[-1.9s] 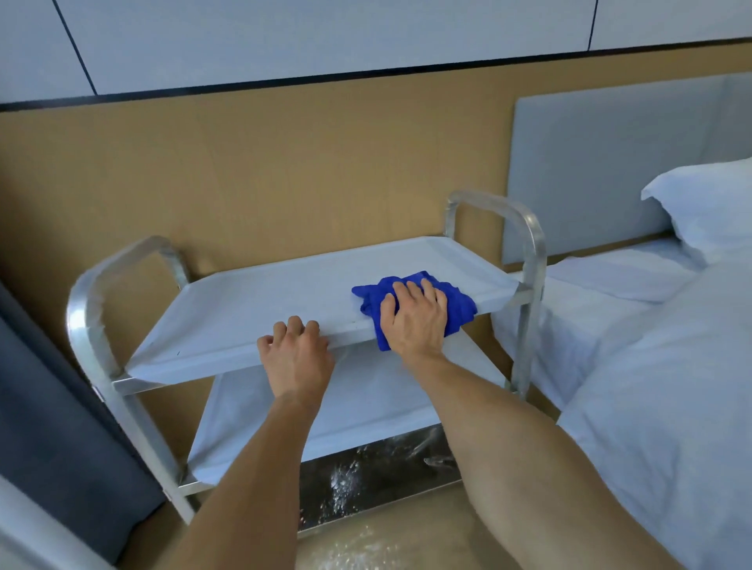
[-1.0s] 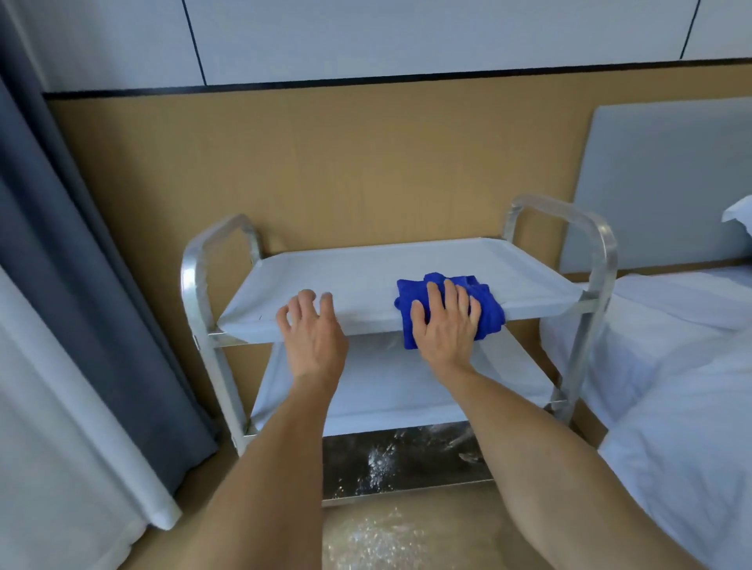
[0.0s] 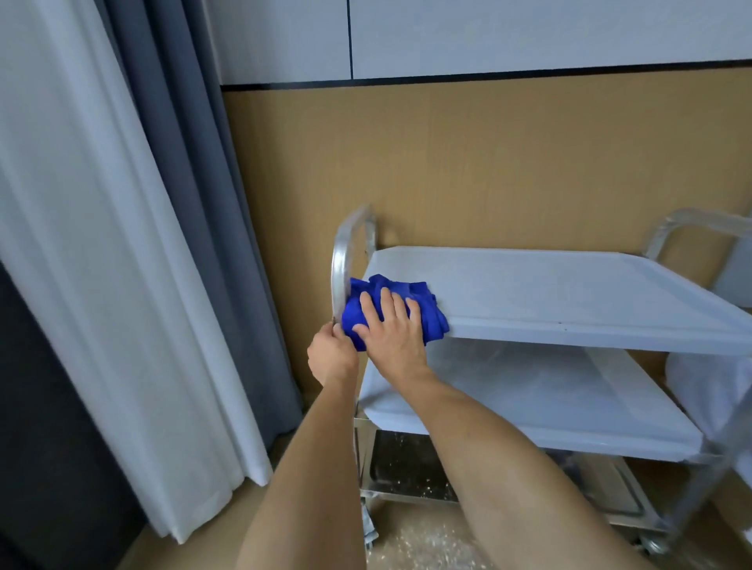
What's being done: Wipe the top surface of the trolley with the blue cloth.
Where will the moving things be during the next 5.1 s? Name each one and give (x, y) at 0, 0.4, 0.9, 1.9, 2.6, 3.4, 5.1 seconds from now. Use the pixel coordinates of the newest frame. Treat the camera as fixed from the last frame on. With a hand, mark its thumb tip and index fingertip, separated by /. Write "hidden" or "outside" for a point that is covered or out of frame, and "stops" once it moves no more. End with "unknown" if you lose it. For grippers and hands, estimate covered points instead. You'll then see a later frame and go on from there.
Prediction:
blue cloth: (392, 308) (543, 323) (430, 312) (597, 326) (735, 334) (390, 309) outside
left hand: (331, 328)/(345, 336) (349, 334)/(338, 329) (368, 346)/(356, 347) (450, 341)/(417, 331) (529, 359)/(525, 314) (351, 368)/(326, 331) (534, 347)/(527, 351)
right hand: (362, 324)/(374, 297) (520, 331)/(535, 308) (400, 312)/(413, 302) (569, 323)/(590, 311) (711, 327)/(734, 317) (354, 333)/(365, 300) outside

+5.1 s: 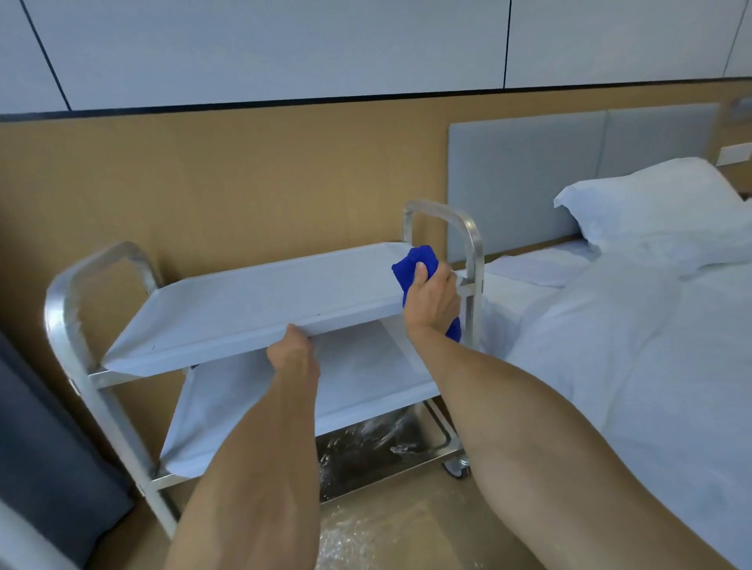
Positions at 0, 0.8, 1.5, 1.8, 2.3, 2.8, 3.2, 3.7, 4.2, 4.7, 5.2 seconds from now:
blue cloth: (423, 282) (399, 273) (436, 254) (420, 247) (423, 250) (411, 244) (417, 249) (433, 256) (293, 248) (278, 271) (135, 315)
left hand: (291, 330)/(295, 336) (312, 288)/(313, 292) (363, 259)/(334, 248) (357, 264)/(332, 252) (360, 263)/(333, 250) (358, 266)/(334, 253) (359, 267)/(335, 254) (353, 260)/(334, 253) (258, 255)/(255, 258) (291, 279)/(289, 264) (157, 307)/(113, 318)
right hand: (426, 263)/(438, 267) (363, 271)/(383, 259) (426, 232)/(446, 267) (411, 230)/(427, 253) (414, 240)/(438, 249) (394, 238)/(414, 239) (404, 238)/(422, 248) (421, 247)/(437, 258) (274, 253)/(278, 251) (325, 287)/(333, 279) (286, 281)/(297, 278)

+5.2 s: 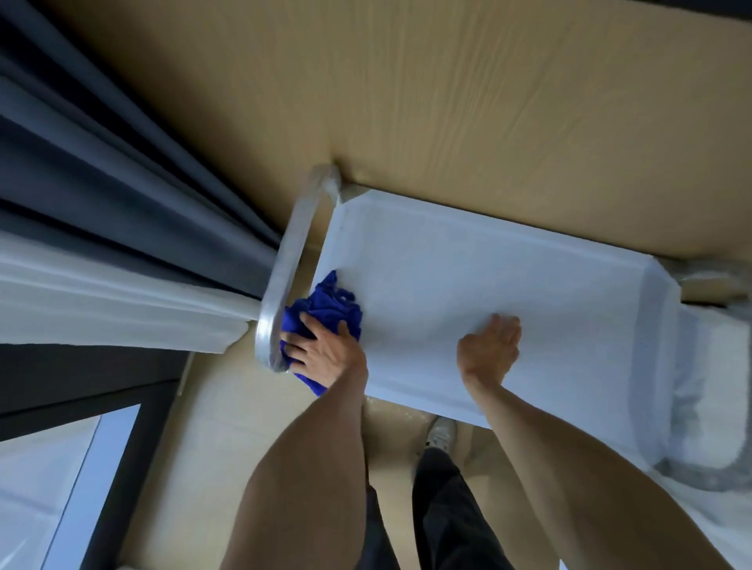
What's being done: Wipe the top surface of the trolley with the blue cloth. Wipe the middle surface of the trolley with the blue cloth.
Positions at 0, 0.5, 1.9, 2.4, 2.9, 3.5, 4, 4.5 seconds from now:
blue cloth: (321, 328) (319, 271) (336, 240) (434, 314) (436, 336) (450, 416) (448, 415) (470, 448)
left hand: (341, 322)/(302, 317) (323, 262)/(300, 272) (351, 247)/(317, 239) (431, 333)/(423, 308) (364, 354)/(346, 324) (367, 415)/(368, 411) (409, 409)/(412, 387) (378, 421)/(378, 407)
right hand: (479, 340)/(495, 320) (415, 309)/(438, 291) (415, 305)/(442, 284) (480, 332)/(484, 312) (403, 351)/(424, 322) (435, 424)/(451, 413) (432, 423)/(451, 412) (458, 443)/(481, 440)

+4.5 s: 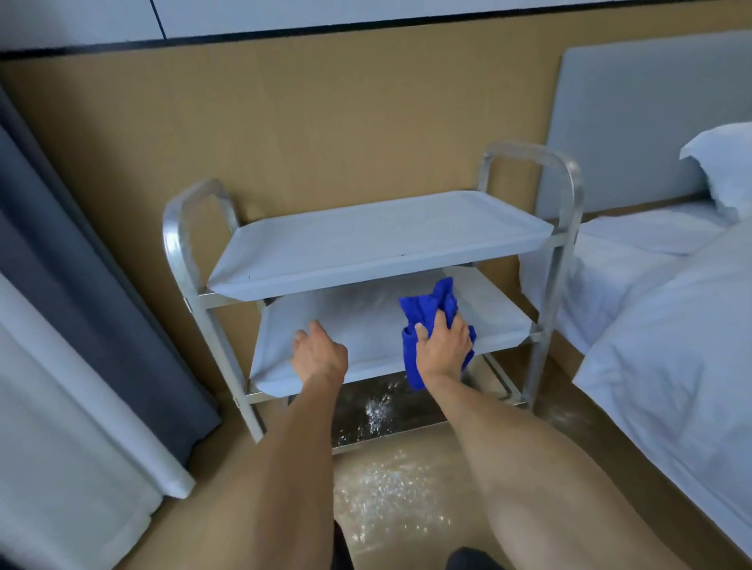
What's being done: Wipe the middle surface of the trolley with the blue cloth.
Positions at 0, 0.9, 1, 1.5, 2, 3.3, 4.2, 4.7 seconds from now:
blue cloth: (436, 330) (272, 371) (271, 372) (314, 362) (368, 353) (432, 338) (490, 327) (405, 347)
left hand: (326, 346)/(321, 335) (227, 361)/(224, 372) (226, 362)/(223, 373) (233, 364)/(227, 369) (233, 366)/(198, 361) (351, 350)/(321, 350) (348, 357)/(326, 355) (341, 350)/(336, 363)
right hand: (419, 326)/(438, 313) (253, 362)/(267, 339) (250, 371)/(253, 351) (300, 359)/(302, 365) (350, 350)/(358, 351) (414, 334)/(419, 330) (488, 320)/(501, 313) (384, 360)/(402, 336)

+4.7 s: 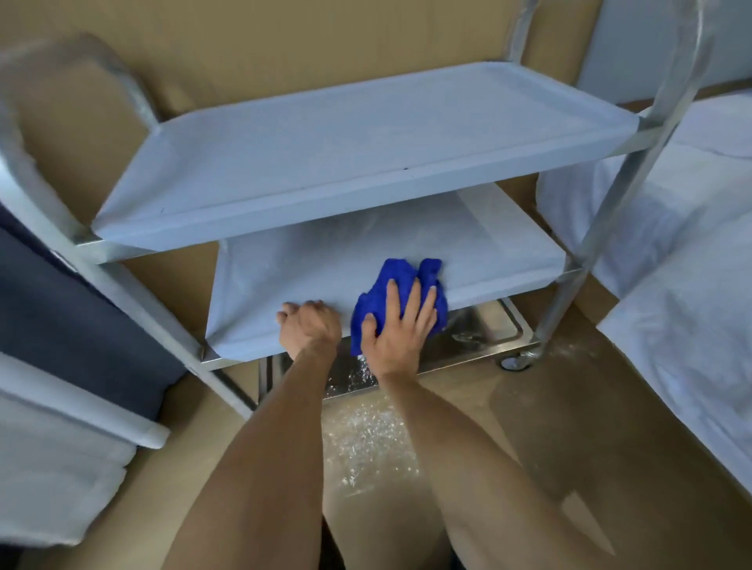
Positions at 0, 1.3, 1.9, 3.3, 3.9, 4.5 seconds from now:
blue cloth: (399, 303) (371, 319) (414, 304) (254, 298) (256, 299) (240, 295)
left hand: (314, 305)/(310, 319) (230, 388)/(162, 355) (332, 331)/(325, 323) (220, 337)/(195, 315) (224, 329)/(213, 305) (244, 314)/(221, 291)
right hand: (371, 317)/(395, 285) (354, 336)/(356, 296) (397, 314)/(413, 282) (245, 309)/(232, 291) (311, 260)/(309, 259) (353, 292)/(371, 270)

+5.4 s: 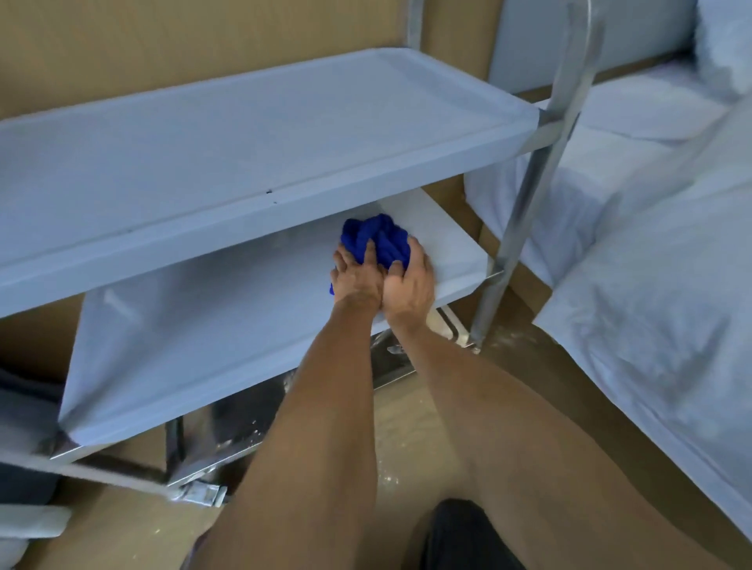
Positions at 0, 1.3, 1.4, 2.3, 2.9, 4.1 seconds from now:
blue cloth: (374, 248) (336, 270) (390, 263) (479, 260) (492, 253) (355, 313)
left hand: (384, 261)/(362, 236) (232, 317)/(203, 304) (234, 315)/(206, 305) (243, 314)/(214, 303) (329, 290)/(310, 291) (237, 383)/(243, 395)
right hand: (396, 263)/(408, 240) (305, 299)/(308, 296) (359, 278)/(363, 276) (443, 260)/(443, 250) (474, 254)/(477, 239) (332, 340)/(331, 299)

